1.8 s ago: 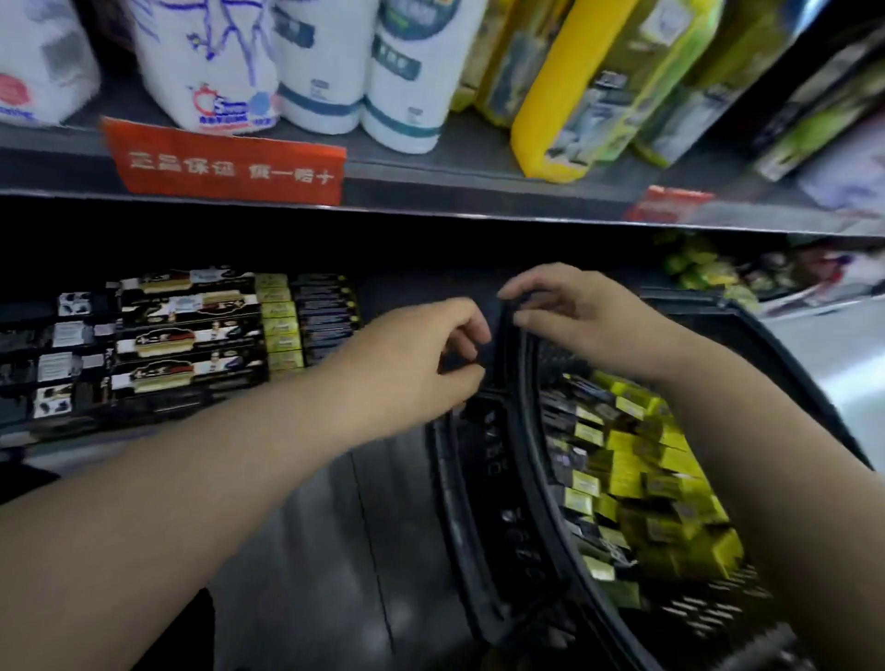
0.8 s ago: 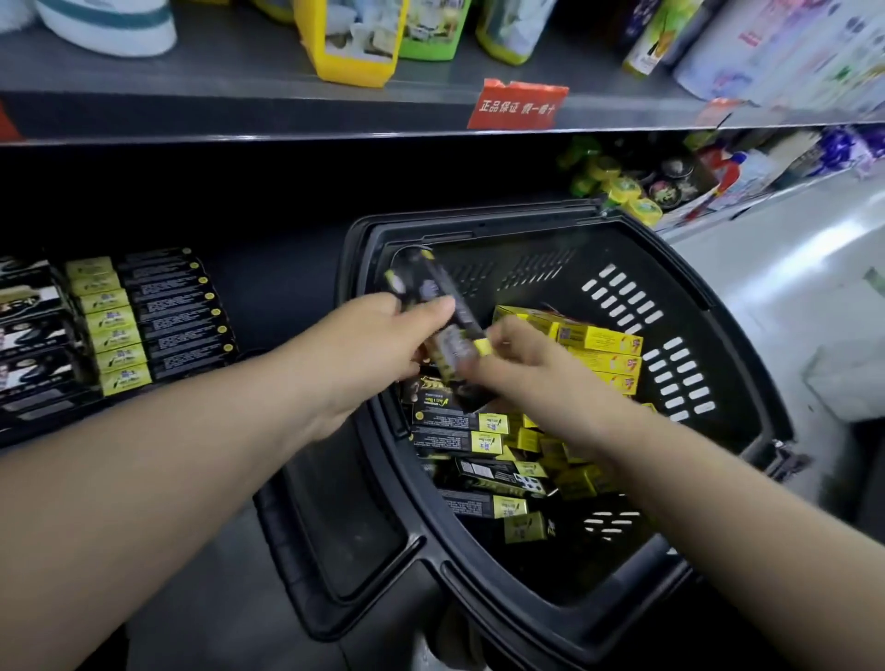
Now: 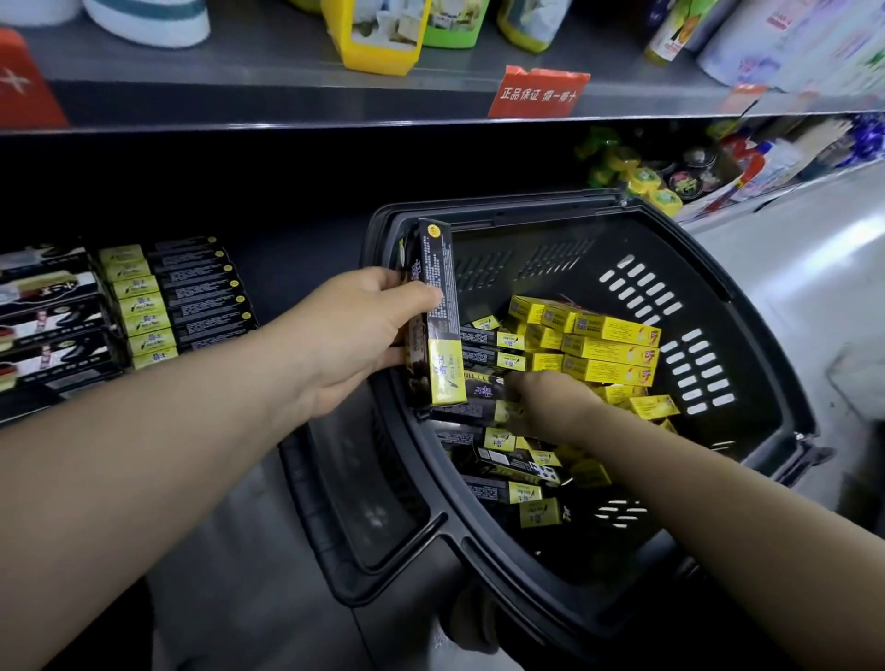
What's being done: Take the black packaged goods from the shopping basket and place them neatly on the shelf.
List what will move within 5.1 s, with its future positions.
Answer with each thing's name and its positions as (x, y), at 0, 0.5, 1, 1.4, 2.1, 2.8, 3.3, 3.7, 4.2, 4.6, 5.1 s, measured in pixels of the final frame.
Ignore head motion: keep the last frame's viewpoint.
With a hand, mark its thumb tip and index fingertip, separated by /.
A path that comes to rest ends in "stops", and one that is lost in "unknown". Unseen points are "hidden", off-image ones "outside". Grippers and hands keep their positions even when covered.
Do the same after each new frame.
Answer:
black and yellow carton: (437, 315) (390, 308) (373, 313) (354, 300) (189, 317) outside outside outside outside outside outside
black and yellow carton: (477, 386) (435, 307) (416, 320) (399, 299) (256, 312) outside outside outside (4, 343) (36, 333) (205, 283)
black and yellow carton: hidden hidden (473, 381) (499, 327) (302, 314) (172, 315) (193, 334) (199, 339) (176, 341) stops
left hand: (441, 295)/(445, 295) (446, 279)/(439, 273) (436, 294)/(424, 292) (416, 273)/(403, 275) (264, 269)/(268, 278) outside outside outside outside outside outside
right hand: (505, 418)/(506, 392) (420, 371)/(467, 365) (480, 435)/(476, 400) (505, 330)/(518, 334) (259, 294)/(310, 218) (167, 304)/(193, 292) (242, 324)/(229, 299) (249, 338)/(233, 305) (11, 288)/(3, 290) outside (208, 249)/(264, 267)

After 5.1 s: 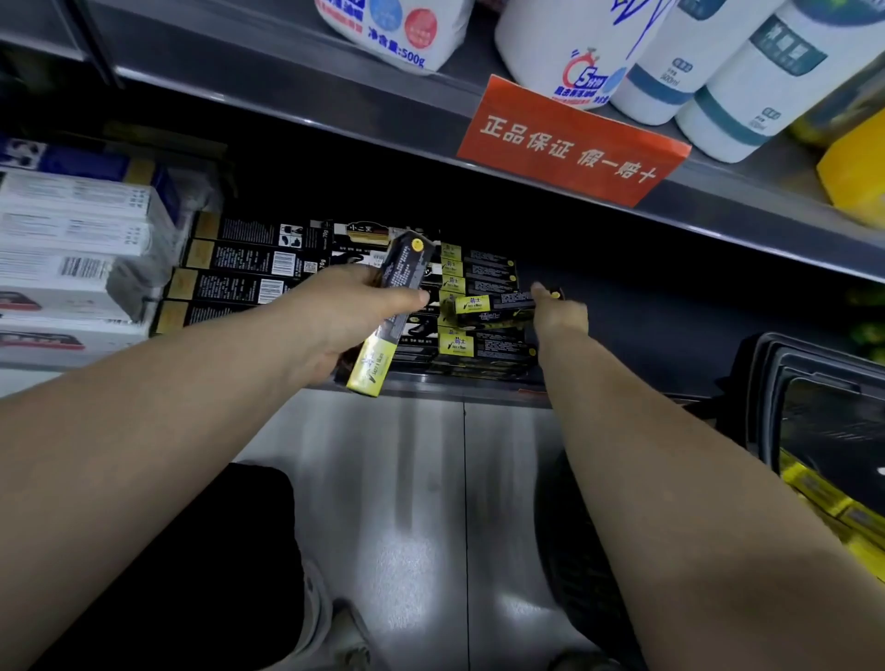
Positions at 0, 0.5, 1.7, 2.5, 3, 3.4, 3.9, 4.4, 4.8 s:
black and yellow carton: (390, 313) (387, 314) (412, 340) (485, 306) stops
black and yellow carton: (501, 303) (476, 318) hidden (484, 329) stops
black and yellow carton: hidden hidden hidden hidden hidden hidden hidden (733, 513) (860, 509)
left hand: (432, 298)/(419, 292) (431, 296)/(394, 285) (457, 327)/(432, 305) (420, 314)/(407, 275) (441, 317)/(431, 277) (548, 347)/(549, 324) (852, 569)/(869, 532) (867, 578)/(866, 540) outside
right hand: (530, 282)/(551, 309) (467, 316)/(486, 287) (433, 349)/(423, 301) (495, 345)/(503, 294) (500, 353)/(513, 301) (547, 321)/(548, 276) (798, 554)/(783, 525) (735, 551)/(741, 550) outside/(830, 542)

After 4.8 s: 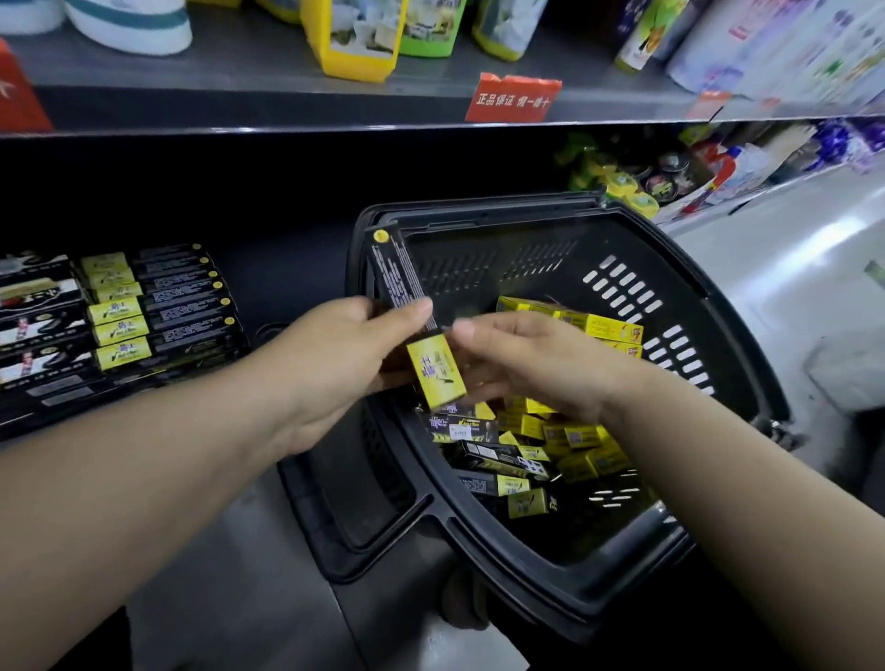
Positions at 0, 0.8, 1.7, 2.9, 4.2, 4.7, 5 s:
black and yellow carton: (412, 315) (415, 327) (416, 337) (390, 334) outside outside outside
black and yellow carton: hidden (474, 344) (460, 341) (431, 332) outside (9, 338) (6, 337)
black and yellow carton: hidden hidden hidden (565, 340) (139, 234) (162, 282) (147, 281)
left hand: (435, 305)/(447, 322) (452, 312)/(429, 320) (470, 343)/(460, 322) (441, 347)/(431, 325) outside outside outside
right hand: (449, 327)/(425, 354) (479, 291)/(467, 291) (452, 277)/(413, 303) (557, 408)/(531, 352) (154, 200)/(214, 205) (189, 267)/(213, 266) (171, 257)/(208, 239)

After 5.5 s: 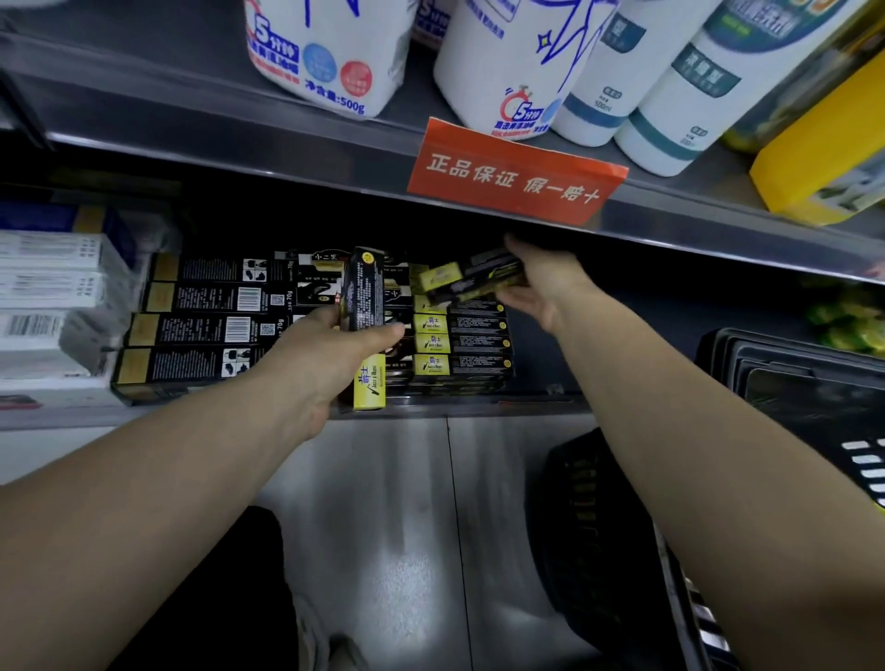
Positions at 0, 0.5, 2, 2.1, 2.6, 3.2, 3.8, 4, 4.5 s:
black and yellow carton: (366, 329) (364, 312) (449, 271) (449, 271) (457, 277) stops
black and yellow carton: (470, 277) (456, 283) (451, 289) stops
black and yellow carton: hidden hidden hidden hidden hidden (846, 521) outside outside outside
black and yellow carton: hidden hidden hidden hidden hidden (824, 538) (824, 538) (824, 538) (687, 484)
left hand: (409, 324)/(373, 311) (393, 296)/(357, 284) (403, 342)/(389, 299) (408, 341)/(396, 299) (517, 359)/(523, 333) (823, 531)/(827, 508) (852, 490)/(865, 472) (876, 473)/(802, 454) outside/(847, 440)
right hand: (497, 238)/(500, 255) (477, 266)/(491, 288) (466, 279)/(464, 260) (463, 278)/(462, 259) (522, 299)/(511, 289) (735, 519)/(735, 470) (746, 469)/(763, 471) (833, 487)/(838, 475) (707, 528)/(708, 473)

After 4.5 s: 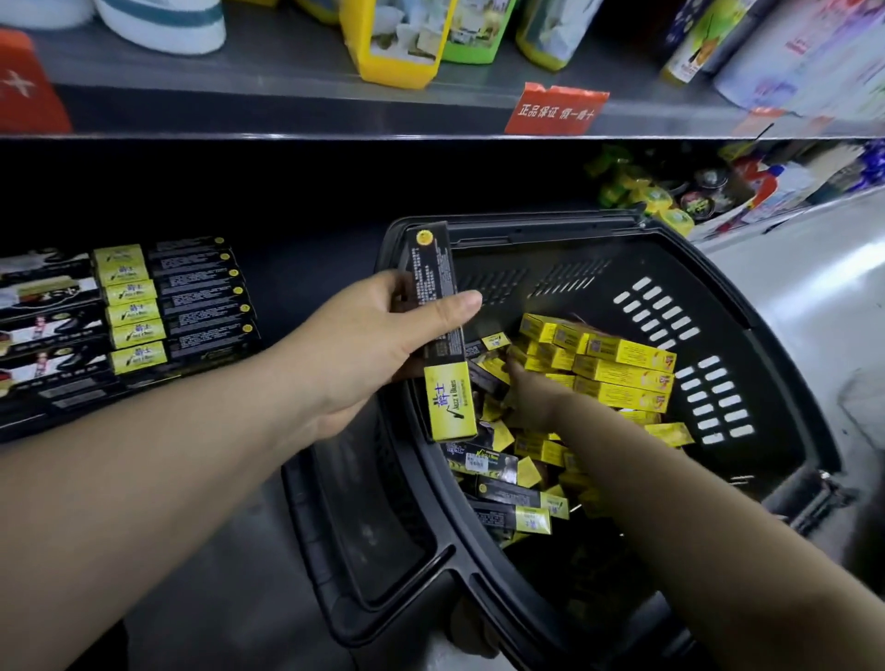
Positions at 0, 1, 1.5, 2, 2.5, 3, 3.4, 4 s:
black and yellow carton: (440, 332) (369, 324) (348, 311) (159, 381) hidden outside outside outside
black and yellow carton: (489, 383) (406, 299) (395, 302) (353, 312) (118, 302) outside outside outside
black and yellow carton: hidden hidden (453, 383) (467, 312) (236, 301) (158, 337) (155, 344) (175, 235)
left hand: (481, 305)/(469, 286) (431, 302)/(419, 284) (416, 306)/(405, 279) (370, 309)/(367, 282) (106, 288)/(161, 259) (27, 349)/(16, 317) (2, 355)/outside outside
right hand: (507, 416)/(505, 366) (472, 323)/(454, 338) (447, 383)/(453, 370) (468, 284)/(430, 317) (201, 243)/(159, 284) (87, 278)/(94, 227) (101, 280)/(93, 268) (178, 201)/(222, 206)

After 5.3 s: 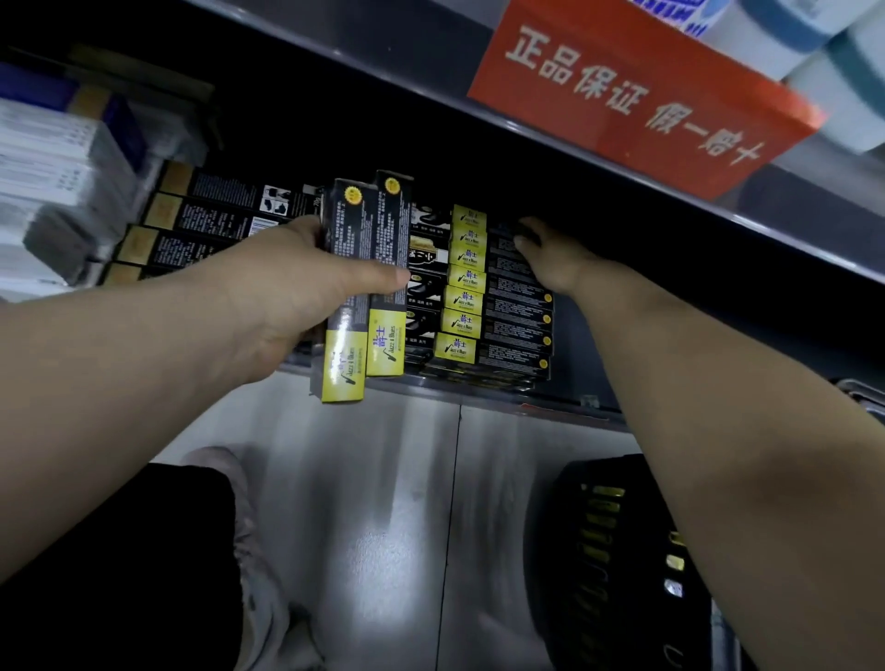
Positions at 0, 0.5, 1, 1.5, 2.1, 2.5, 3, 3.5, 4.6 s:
black and yellow carton: (346, 291) (385, 345) (357, 315) (354, 310) (368, 312) (443, 319) (510, 307) (504, 318) (690, 441)
black and yellow carton: (390, 274) (451, 327) (523, 310) (505, 331) (500, 337) stops
left hand: (412, 283)/(390, 244) (474, 345)/(467, 296) (433, 310)/(399, 252) (430, 286)/(383, 251) (429, 304)/(371, 254) (460, 264)/(424, 253) (422, 316)/(419, 297) (424, 316)/(419, 302) outside
right hand: (514, 238)/(522, 218) (469, 289)/(464, 226) (538, 320)/(558, 311) (529, 366)/(530, 323) (509, 385)/(522, 316) (468, 321)/(465, 272) (533, 320)/(530, 294) (532, 377)/(522, 303) (854, 605)/(848, 582)

